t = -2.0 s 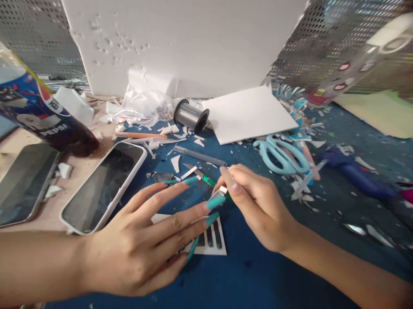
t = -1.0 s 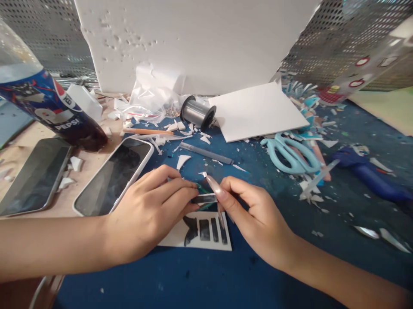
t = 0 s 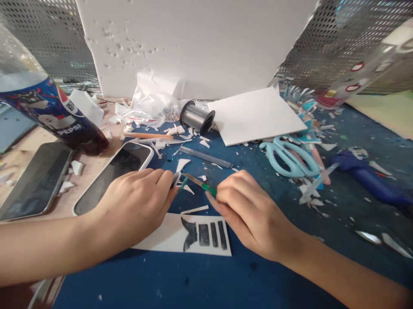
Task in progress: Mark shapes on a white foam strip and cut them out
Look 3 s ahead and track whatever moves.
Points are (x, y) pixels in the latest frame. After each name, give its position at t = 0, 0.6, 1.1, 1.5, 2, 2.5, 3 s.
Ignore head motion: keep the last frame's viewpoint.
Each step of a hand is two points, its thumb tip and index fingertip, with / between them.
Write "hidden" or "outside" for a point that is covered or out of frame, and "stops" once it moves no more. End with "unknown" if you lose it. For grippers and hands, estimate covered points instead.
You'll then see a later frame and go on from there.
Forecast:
green craft knife: (210, 189) (227, 186) (242, 184) (242, 184) (242, 184) (242, 184) (224, 160)
small dark rectangular foam piece: (177, 179) (176, 180) (170, 179) (173, 184) (187, 185) stops
grey pen: (206, 157) (205, 152) (206, 148) stops
left hand: (174, 181)/(161, 198) (174, 189)/(161, 207) (166, 182)/(154, 208) (171, 187)/(159, 205) (190, 189)/(170, 199) (174, 164)/(178, 152) (166, 167)/(175, 161)
right hand: (218, 196)/(221, 213) (216, 188)/(211, 194) (200, 215)/(187, 216) (208, 182)/(193, 175) (211, 181)/(204, 186) (212, 210)/(203, 220) (227, 183)/(223, 193)

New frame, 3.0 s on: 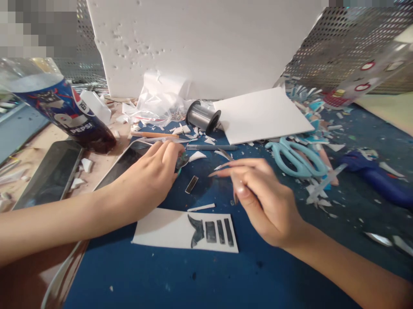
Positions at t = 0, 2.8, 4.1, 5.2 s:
green craft knife: (231, 160) hidden hidden (269, 206)
left hand: (173, 166)/(182, 160) (203, 267)/(229, 229) (206, 275)/(226, 230) (208, 275)/(228, 231)

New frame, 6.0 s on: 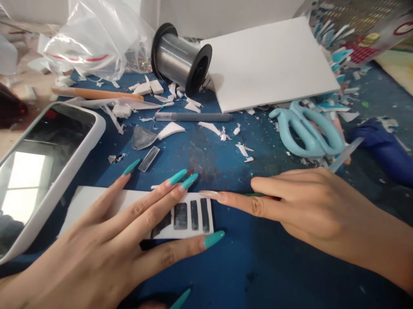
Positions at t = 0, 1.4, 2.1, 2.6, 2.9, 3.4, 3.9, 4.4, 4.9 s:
white foam strip with dark shapes: (141, 213) (141, 213) (140, 210) (144, 192) stops
green craft knife: (257, 195) (253, 197) (261, 196) (269, 202) (274, 205) (270, 205) (266, 204) (257, 202) (253, 201)
left hand: (169, 293)/(209, 243) (173, 291)/(211, 237) (169, 288)/(209, 241) (164, 267)/(209, 227) (169, 266)/(208, 223) (167, 266)/(208, 223) (167, 263)/(208, 221) (168, 262)/(208, 221) (159, 249)/(206, 221)
right hand: (272, 189)/(212, 191) (271, 193)/(212, 190) (281, 194)/(219, 191) unknown

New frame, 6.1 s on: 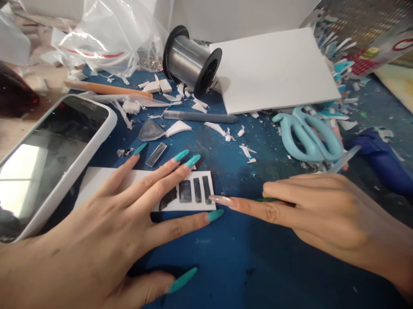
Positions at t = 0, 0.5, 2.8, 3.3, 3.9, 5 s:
white foam strip with dark shapes: (147, 189) (147, 189) (215, 269) (196, 178) (197, 161) (197, 161)
green craft knife: (266, 200) (254, 203) (241, 165) (292, 136) hidden hidden
thin white foam offcut: hidden hidden (249, 109) (257, 111) (267, 113) (267, 113)
left hand: (166, 258)/(208, 216) (168, 260)/(209, 217) outside (162, 302)/(213, 238) (149, 280)/(202, 224) (156, 298)/(208, 219)
right hand: (275, 198)/(227, 200) (258, 203)/(216, 197) (240, 163)/(262, 84) (277, 141)/(276, 128) (266, 190)/(219, 188) (277, 193)/(219, 194)

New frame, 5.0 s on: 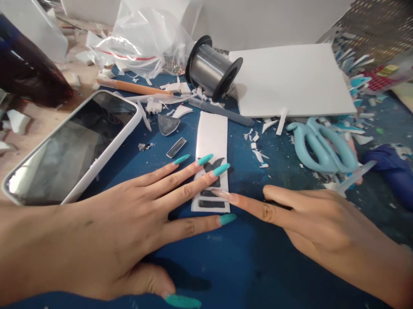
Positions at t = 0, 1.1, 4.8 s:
left hand: (166, 289)/(221, 217) (180, 285)/(223, 216) (190, 257)/(228, 222)
right hand: (289, 200)/(229, 196) (292, 204)/(224, 191) (284, 154)/(254, 130)

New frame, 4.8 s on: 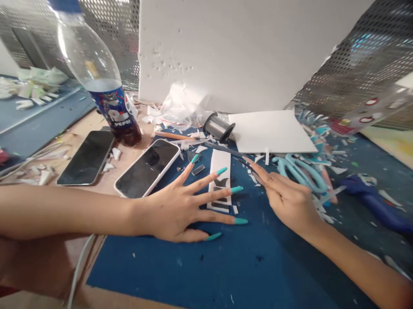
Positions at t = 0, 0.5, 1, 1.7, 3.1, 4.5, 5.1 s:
left hand: (211, 240)/(234, 220) (206, 234)/(230, 220) (207, 243)/(230, 224) (207, 251)/(229, 219) (201, 255)/(227, 218) (201, 248)/(227, 218) (203, 246)/(227, 216)
right hand: (266, 178)/(244, 162) (264, 175)/(247, 155) (264, 183)/(257, 168) (265, 214)/(227, 207) unknown

